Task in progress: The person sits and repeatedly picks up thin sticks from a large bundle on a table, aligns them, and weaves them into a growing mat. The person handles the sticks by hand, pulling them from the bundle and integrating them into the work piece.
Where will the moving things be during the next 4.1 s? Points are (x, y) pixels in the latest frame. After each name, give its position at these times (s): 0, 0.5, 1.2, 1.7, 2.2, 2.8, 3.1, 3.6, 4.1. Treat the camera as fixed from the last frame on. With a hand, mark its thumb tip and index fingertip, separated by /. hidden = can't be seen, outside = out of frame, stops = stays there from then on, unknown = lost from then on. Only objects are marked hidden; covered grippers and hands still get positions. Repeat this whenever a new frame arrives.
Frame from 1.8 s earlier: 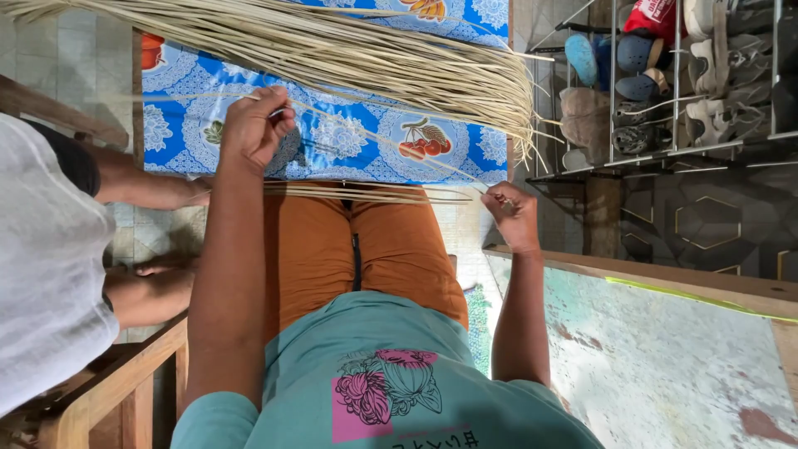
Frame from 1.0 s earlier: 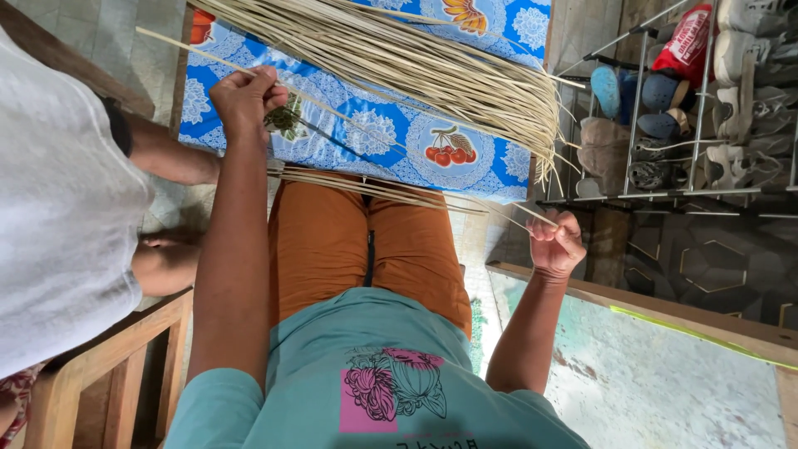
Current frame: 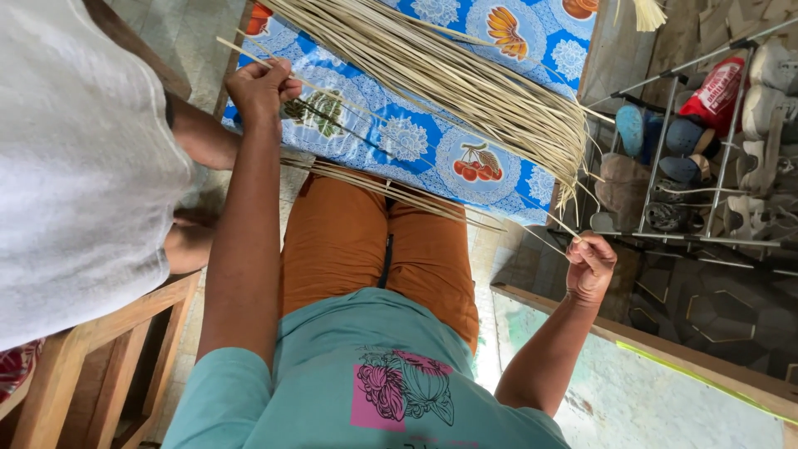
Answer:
thin dried leaf strip: (399, 137) (393, 133) (395, 128) (371, 110) (376, 105) (363, 129) (363, 175) (370, 180) hidden
left hand: (287, 62)/(287, 68) (264, 56)/(258, 60) (448, 188)/(449, 201) (471, 204)/(471, 192) (478, 187)/(474, 186) (452, 178)/(446, 174) (354, 162)/(348, 159) (341, 175)/(335, 200) (406, 181)/(405, 183)
right hand: (582, 242)/(578, 240) (598, 247)/(591, 250) (527, 213)/(529, 214) (479, 198)/(480, 203) (483, 204)/(483, 207) (502, 210)/(509, 202) (520, 226)/(532, 222) (519, 234)/(527, 231) (504, 177)/(508, 174)

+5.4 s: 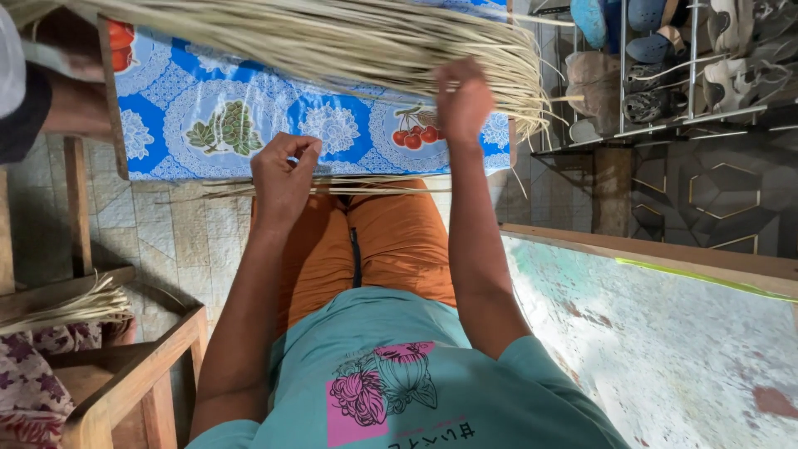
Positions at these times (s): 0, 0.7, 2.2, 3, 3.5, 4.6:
thin dried leaf strip: hidden (407, 54) (477, 80) (388, 42) (364, 90) (347, 138)
left hand: (316, 145)/(320, 146) (262, 59)/(261, 26) (167, 48)/(177, 29) (375, 106)/(403, 119) (392, 142)/(392, 133) (282, 80)/(284, 84)
right hand: (445, 71)/(437, 74) (413, 91)/(414, 97) (511, 78)/(509, 86) (375, 138)/(375, 144) (397, 184)/(395, 196) (469, 230)/(467, 233)

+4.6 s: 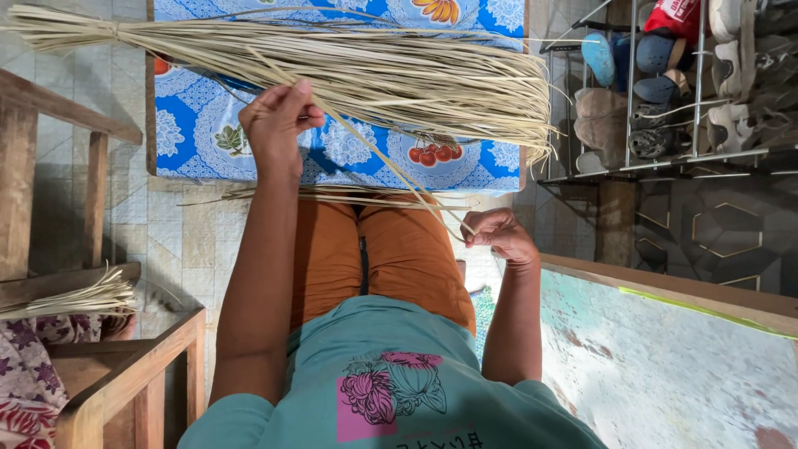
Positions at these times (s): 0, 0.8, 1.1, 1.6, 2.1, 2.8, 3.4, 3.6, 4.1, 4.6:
thin dried leaf strip: (364, 141) (379, 146) (382, 147) (325, 150) (325, 170) (348, 181) (370, 177) hidden hidden hidden
left hand: (309, 85)/(309, 89) (298, 85)/(299, 89) (292, 84)/(295, 91) (236, 113)/(239, 124) (222, 152)/(222, 167) (236, 168)/(223, 170) (296, 146)/(294, 133) (360, 175)/(366, 157) (392, 197)/(399, 177) (371, 126)/(374, 117)
right hand: (472, 238)/(469, 241) (522, 221)/(515, 228) (533, 219)/(525, 228) (481, 201)/(483, 203) (486, 182)/(502, 182) (474, 193)/(482, 190) (498, 181)/(487, 175) (488, 190)/(477, 172) (505, 197)/(503, 188) (421, 98)/(420, 78)

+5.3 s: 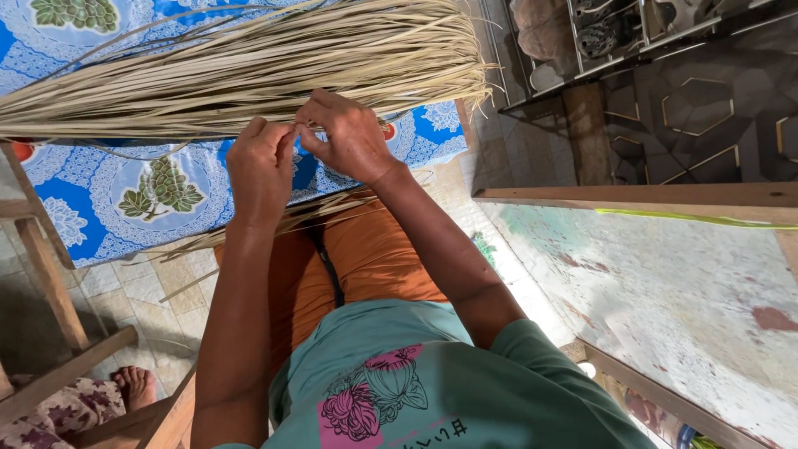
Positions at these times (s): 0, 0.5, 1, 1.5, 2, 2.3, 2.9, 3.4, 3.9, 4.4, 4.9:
thin dried leaf strip: (297, 126) (300, 124) (270, 126) (340, 79) (305, 90) (311, 102) (276, 69) (318, 45) (283, 87) (296, 120) (284, 130)
left hand: (292, 129)/(295, 132) (252, 167)/(257, 165) (252, 148)/(258, 146) (209, 128)/(211, 125) (279, 113)/(295, 139) (304, 122)/(310, 130) (161, 95)/(166, 95) (218, 115)/(205, 106) (325, 145)/(323, 140) (301, 116)/(300, 118) (266, 113)/(270, 114)
right hand: (303, 124)/(303, 124) (357, 81)/(350, 89) (274, 139)/(270, 131) (340, 91)/(327, 94) (314, 115)/(311, 125) (308, 138)/(310, 147) (289, 100)/(290, 117) (326, 87)/(320, 98) (334, 168)/(336, 177) (409, 228)/(411, 232) (421, 227)/(422, 230)

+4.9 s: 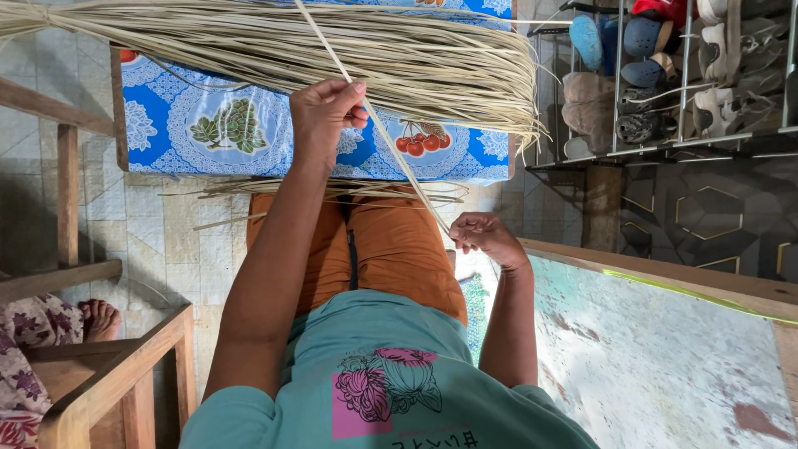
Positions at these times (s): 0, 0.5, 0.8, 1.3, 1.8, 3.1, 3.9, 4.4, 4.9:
thin dried leaf strip: (368, 107) (344, 112) (368, 116) (369, 125) (349, 112) (343, 106) (363, 105) (321, 106) (259, 149)
left hand: (364, 86)/(365, 89) (317, 71)/(315, 74) (371, 101)/(368, 106) (369, 116)/(366, 118) (339, 88)/(335, 95) (329, 79)/(327, 88) (346, 83)/(345, 87) (255, 69)/(250, 76) (111, 114)/(107, 126)
right hand: (452, 233)/(451, 237) (487, 231)/(481, 238) (439, 191)/(440, 187) (401, 171)/(400, 174) (450, 203)/(449, 207) (474, 238)/(472, 239) (402, 155)/(394, 147) (509, 201)/(504, 201) (506, 199)/(503, 205)

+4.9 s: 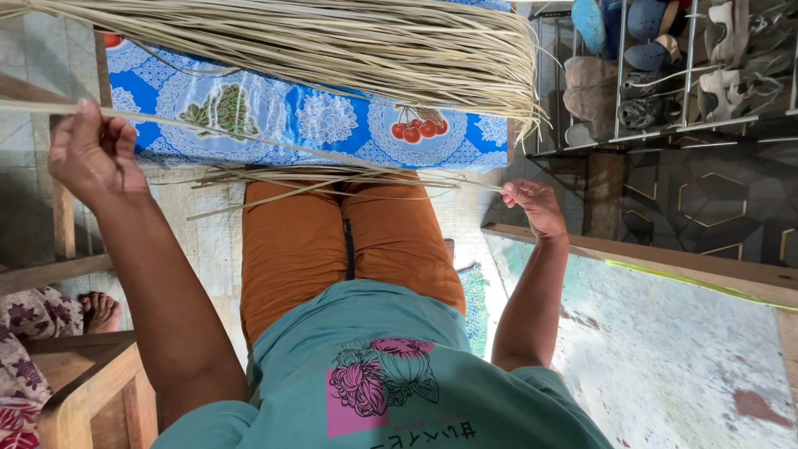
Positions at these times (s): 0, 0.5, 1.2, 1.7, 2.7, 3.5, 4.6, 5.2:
thin dried leaf strip: (249, 136) (279, 184) (327, 181) hidden hidden hidden hidden hidden
thin dried leaf strip: hidden hidden hidden hidden hidden outside (354, 47) (356, 103)
left hand: (93, 100)/(90, 113) (84, 162)/(34, 174) (407, 211)/(400, 172) (405, 198)/(399, 158) outside outside (375, 89)/(379, 96) (353, 92)/(353, 99)
right hand: (505, 187)/(503, 193) (499, 183)/(497, 191) (468, 180)/(470, 184) (520, 87)/(518, 88) (405, 28)/(412, 8) (430, 17)/outside (386, 89)/(382, 97) (440, 180)/(440, 183)

